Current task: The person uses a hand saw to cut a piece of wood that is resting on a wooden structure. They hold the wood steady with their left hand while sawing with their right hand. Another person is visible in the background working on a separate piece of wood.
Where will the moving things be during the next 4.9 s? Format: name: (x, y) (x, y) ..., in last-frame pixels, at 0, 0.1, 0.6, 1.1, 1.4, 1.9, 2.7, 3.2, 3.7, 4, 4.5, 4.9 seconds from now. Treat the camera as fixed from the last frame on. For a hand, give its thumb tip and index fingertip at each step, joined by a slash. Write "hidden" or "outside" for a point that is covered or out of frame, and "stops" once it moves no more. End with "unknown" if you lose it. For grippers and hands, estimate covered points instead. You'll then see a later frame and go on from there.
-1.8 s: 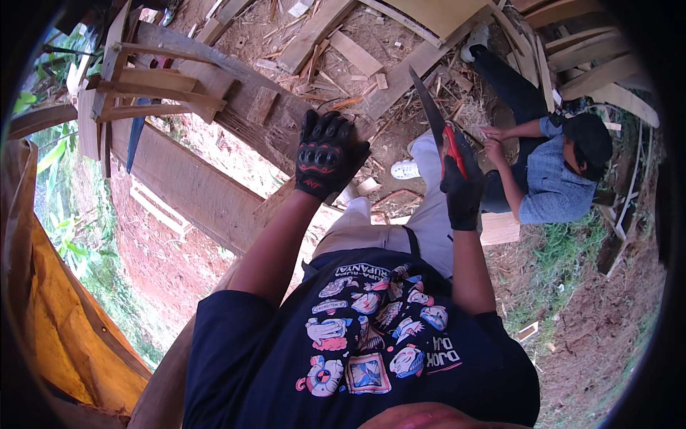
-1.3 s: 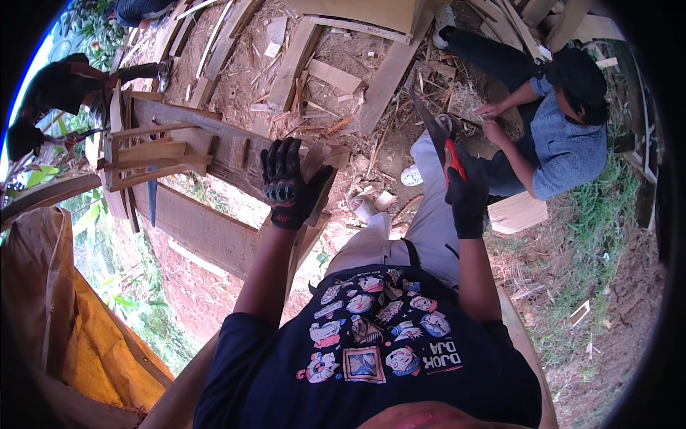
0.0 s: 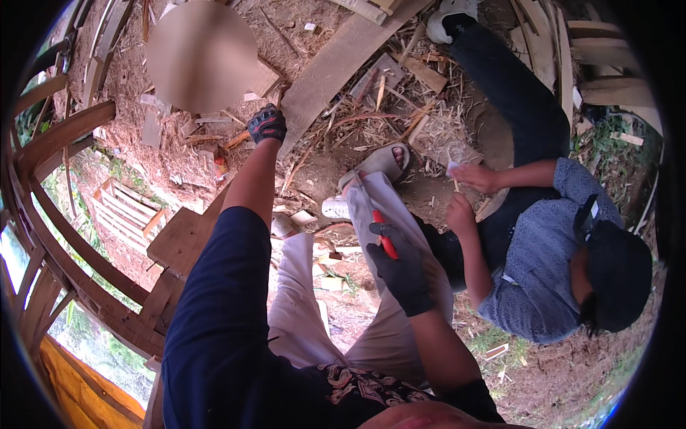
red-handled hand saw: (372, 208) (372, 207) (366, 244) (330, 344) (307, 364) (309, 370) outside outside outside outside outside outside
short wooden board: (182, 270) (182, 270) (182, 270) (182, 270) (182, 270) (174, 288) (190, 272) (191, 276) (191, 267) (171, 262) (172, 272) (179, 259)
left hand: (277, 113)/(274, 113) (275, 112)/(274, 112) (376, 168)/(361, 162) (241, 417)/(232, 413) (171, 363)/(160, 354) (182, 373)/(149, 350) (181, 334)/(165, 323) (179, 340)/(161, 322) (177, 324)/(157, 309) (186, 341)/(146, 314) (177, 348)/(147, 331) (176, 336)/(153, 324)
right hand: (370, 249)/(375, 234) (370, 248)/(375, 232) (365, 236)/(364, 222) (369, 358)/(359, 350) (340, 385)/(335, 369) (316, 382)/(324, 367) outside outside outside outside outside outside

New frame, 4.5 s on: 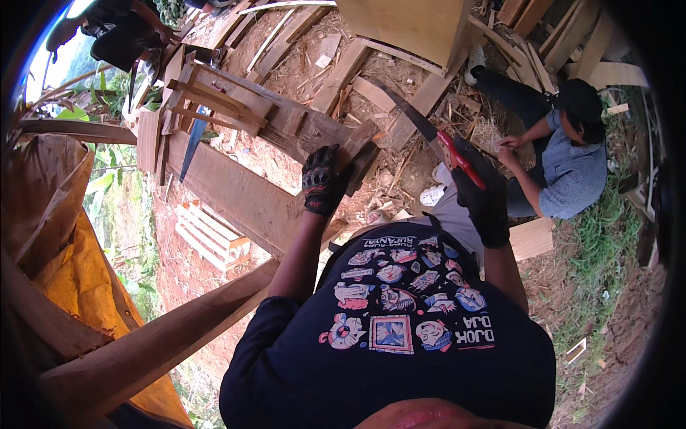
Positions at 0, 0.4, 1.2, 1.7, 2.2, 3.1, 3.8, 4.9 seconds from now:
red-handled hand saw: (435, 137) (397, 157) (394, 172) (404, 184) (396, 180) (402, 181) (409, 193) (405, 175)
short wooden board: (352, 146) (356, 143) (363, 136) (367, 130) (365, 129) (368, 128) (366, 129) (360, 123)
left hand: (352, 166)/(336, 146) (355, 159)/(343, 145) (365, 150)/(352, 142) (360, 152)/(353, 139) (359, 156)/(354, 141) (362, 158)/(356, 143) (360, 156)/(356, 141) (363, 154)/(355, 137)
right hand: (453, 175)/(457, 148) (425, 206)/(425, 173) (418, 219)/(414, 205) (424, 229)/(425, 207) (425, 234)/(423, 219) (423, 222)/(424, 201) (435, 237)/(432, 215) (431, 210)/(427, 185)

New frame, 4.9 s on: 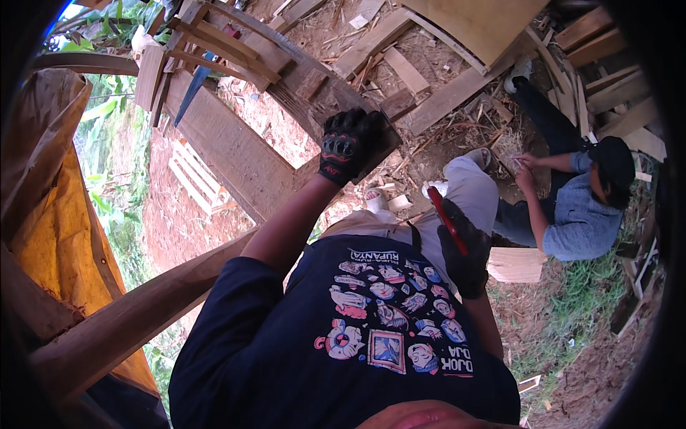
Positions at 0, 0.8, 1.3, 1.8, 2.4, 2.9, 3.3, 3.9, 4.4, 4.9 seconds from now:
red-handled hand saw: (424, 182) (407, 145) (399, 157) (394, 148) (396, 141) (409, 134) (422, 132) (429, 132) (396, 123) (393, 113)
short wooden board: (390, 108) (391, 105) (370, 149) (370, 149) (370, 149) (363, 131) (361, 128) (365, 113) stops
small wood offcut: hidden hidden hidden (396, 55) (316, 71) hidden hidden hidden hidden hidden
left hand: (382, 139)/(378, 119) (385, 140)/(380, 118) (408, 99)/(396, 65) (422, 95)/(411, 76) (332, 80)/(304, 67) (390, 141)/(382, 114) (386, 135)/(377, 109) (375, 119)/(371, 98) (376, 125)/(368, 106) (377, 125)/(371, 107)
right hand: (440, 228)/(445, 202) (424, 191)/(424, 164) (412, 200)/(411, 166) (407, 201)/(402, 163) (414, 196)/(412, 171) (430, 181)/(435, 152) (438, 181)/(444, 156) (444, 187)/(453, 158) (416, 166)/(421, 138) (412, 152)/(415, 125)

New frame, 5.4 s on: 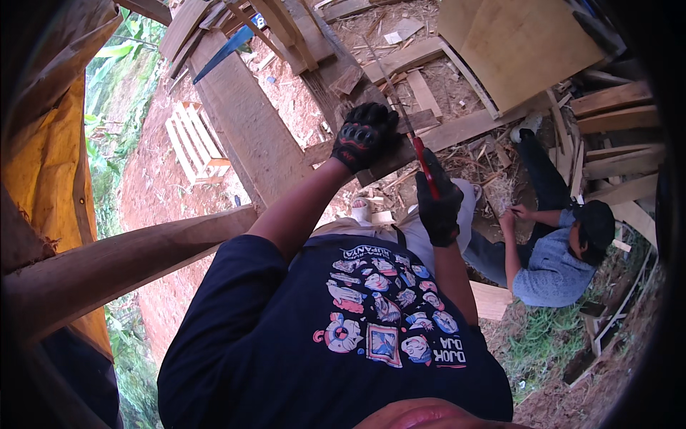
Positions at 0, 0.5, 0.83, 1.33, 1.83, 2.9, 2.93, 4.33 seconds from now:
red-handled hand saw: (413, 134) (425, 170) (416, 145) (417, 144) (416, 140) (420, 149) (422, 155) (418, 140)
short wooden board: (408, 122) (422, 124) (437, 121) (436, 117) (432, 118) (409, 119) (410, 119) (400, 117)
right hand: (420, 176)/(426, 153) (431, 213)/(436, 193) (420, 188)/(427, 165) (422, 188)/(428, 167) (423, 184)/(428, 163) (428, 192)/(434, 171) (429, 201)/(436, 180) (425, 180)/(432, 159)

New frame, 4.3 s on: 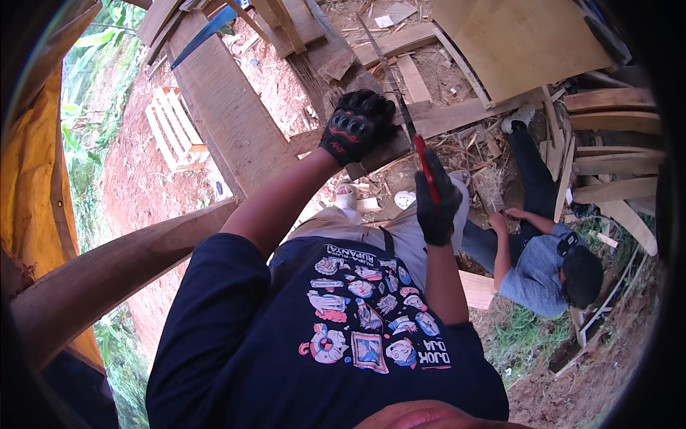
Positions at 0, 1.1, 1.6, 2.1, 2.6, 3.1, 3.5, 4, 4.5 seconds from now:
red-handled hand saw: (413, 132) (420, 152) (418, 140) (432, 153) (426, 155) (431, 157) (430, 158) (431, 150) (422, 129)
short wooden board: (405, 114) (404, 109) (403, 111) (403, 105) (391, 107) (385, 116) (401, 112) (397, 117) (403, 115)
left hand: (390, 128)/(391, 108) (388, 124)/(386, 106) (391, 122)/(391, 105) (392, 121)/(389, 105) (384, 106)/(367, 93) (376, 127)/(365, 106) (387, 102)/(379, 90) (383, 99)/(371, 78) (382, 100)/(371, 76)
right hand: (419, 174)/(428, 153) (425, 201)/(435, 180) (432, 183)/(440, 155) (455, 216)/(462, 187) (437, 214)/(450, 185) (444, 225)/(452, 209) (427, 236)/(452, 199) (444, 213)/(458, 181) (440, 180)/(446, 155)

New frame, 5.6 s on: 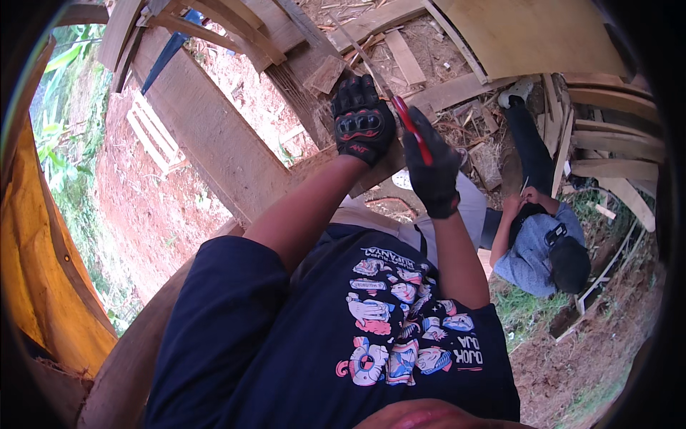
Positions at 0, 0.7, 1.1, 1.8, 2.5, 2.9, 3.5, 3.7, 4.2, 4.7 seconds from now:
red-handled hand saw: (390, 94) (386, 88) (433, 191) (432, 191) (437, 194) (406, 128) (392, 92) (430, 186) (394, 97) (412, 139)
left hand: (380, 105)/(365, 78) (380, 102)/(363, 75) (374, 102)/(357, 76) (373, 101)/(356, 76) (373, 100)/(356, 74) (371, 94)/(354, 70) (376, 96)/(360, 71) stops
right hand: (409, 142)/(413, 117) (412, 134)/(414, 112) (449, 260)/(456, 238) (444, 257)/(452, 235) (451, 255)/(460, 234) (420, 177)/(426, 154) (405, 130)/(411, 106) (445, 248)/(454, 222) (409, 137)/(416, 114) (429, 183)/(433, 158)

